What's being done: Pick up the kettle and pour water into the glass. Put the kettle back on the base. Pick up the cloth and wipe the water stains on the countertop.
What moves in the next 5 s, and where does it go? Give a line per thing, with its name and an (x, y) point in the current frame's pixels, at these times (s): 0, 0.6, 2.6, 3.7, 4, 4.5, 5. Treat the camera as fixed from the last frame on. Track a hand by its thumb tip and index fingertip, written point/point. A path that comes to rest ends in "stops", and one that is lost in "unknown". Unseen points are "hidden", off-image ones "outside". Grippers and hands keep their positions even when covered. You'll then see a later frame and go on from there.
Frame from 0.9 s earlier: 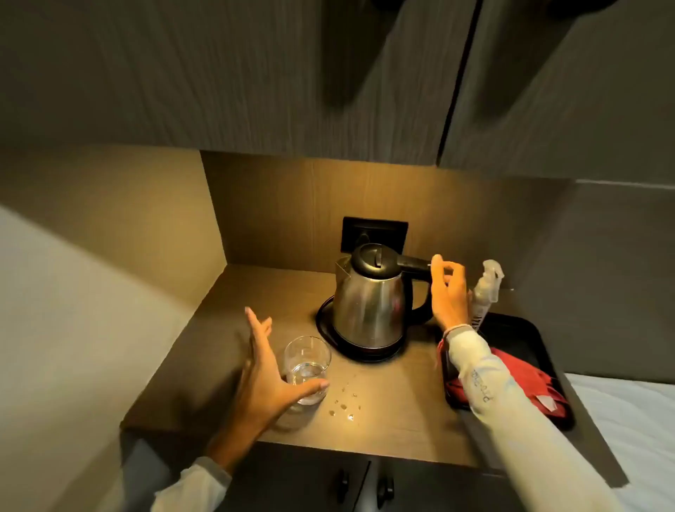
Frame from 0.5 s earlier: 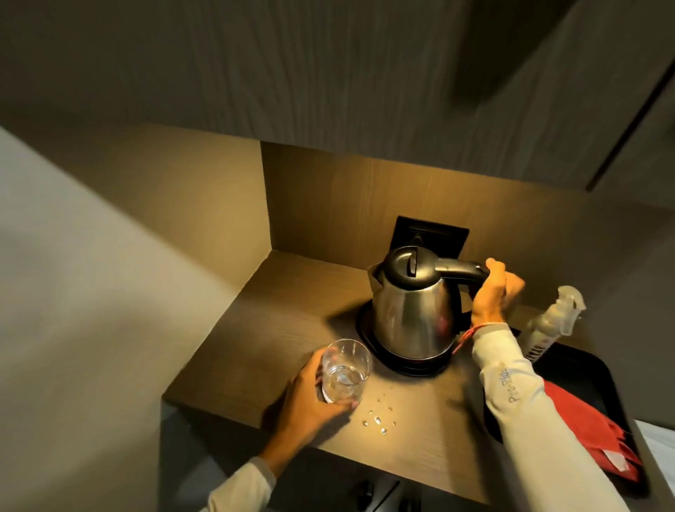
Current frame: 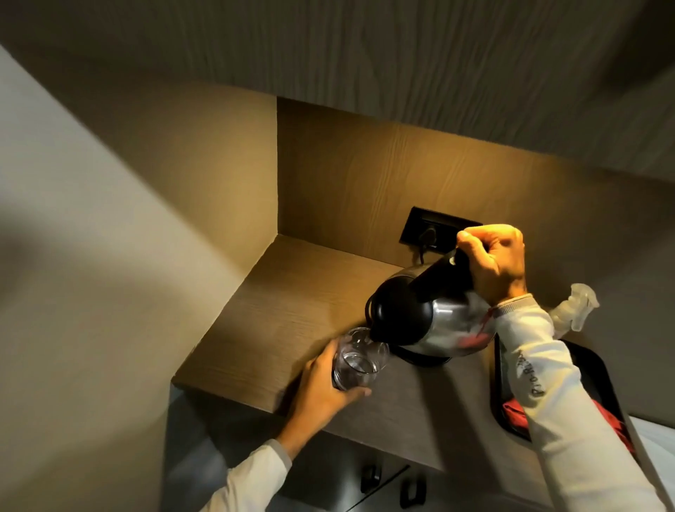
steel electric kettle: (435, 312) (435, 310) (439, 299) (429, 291) stops
red cloth: (603, 420) (603, 420) (603, 420) (603, 420) (603, 420) (596, 427) (479, 421)
left hand: (376, 391)/(347, 335) (373, 389)/(349, 332) (432, 293)/(428, 263) (478, 329)/(457, 269) (550, 372)/(525, 311) (543, 380)/(512, 322) (395, 390)/(334, 316)
right hand: (461, 228)/(467, 259) (447, 217)/(465, 252) (523, 272)/(514, 279) (517, 321)/(536, 292) (588, 381)/(583, 374) (571, 424)/(563, 402) (445, 441)/(474, 409)

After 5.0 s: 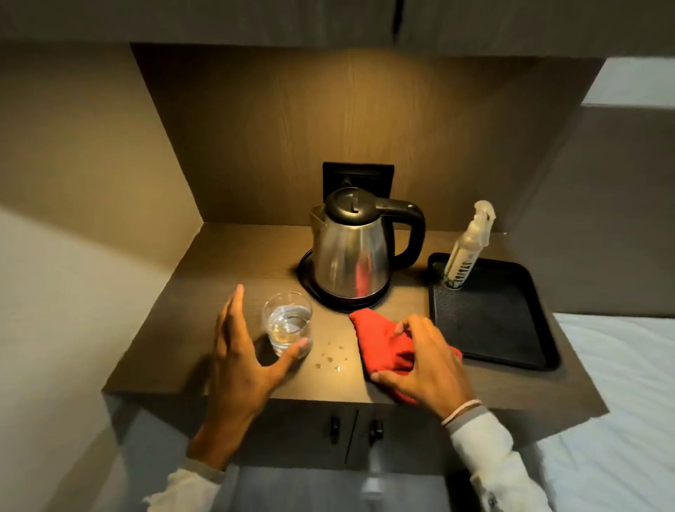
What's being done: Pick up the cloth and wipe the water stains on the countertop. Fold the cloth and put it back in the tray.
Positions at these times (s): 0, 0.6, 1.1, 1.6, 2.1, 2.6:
clear drinking glass: (288, 325) (273, 327) (158, 312) (257, 325) (304, 322) (311, 324)
red cloth: (388, 350) (357, 329) (240, 340) (380, 372) (353, 405) (507, 339)
left hand: (309, 343)/(241, 287) (293, 349)/(267, 309) (188, 335)/(155, 292) (277, 354)/(252, 309) (322, 350)/(303, 307) (469, 325)/(467, 320)
right hand: (373, 377)/(397, 342) (344, 357)/(354, 316) (239, 390)/(228, 343) (377, 424)/(381, 362) (388, 406)/(373, 386) (485, 325)/(467, 303)

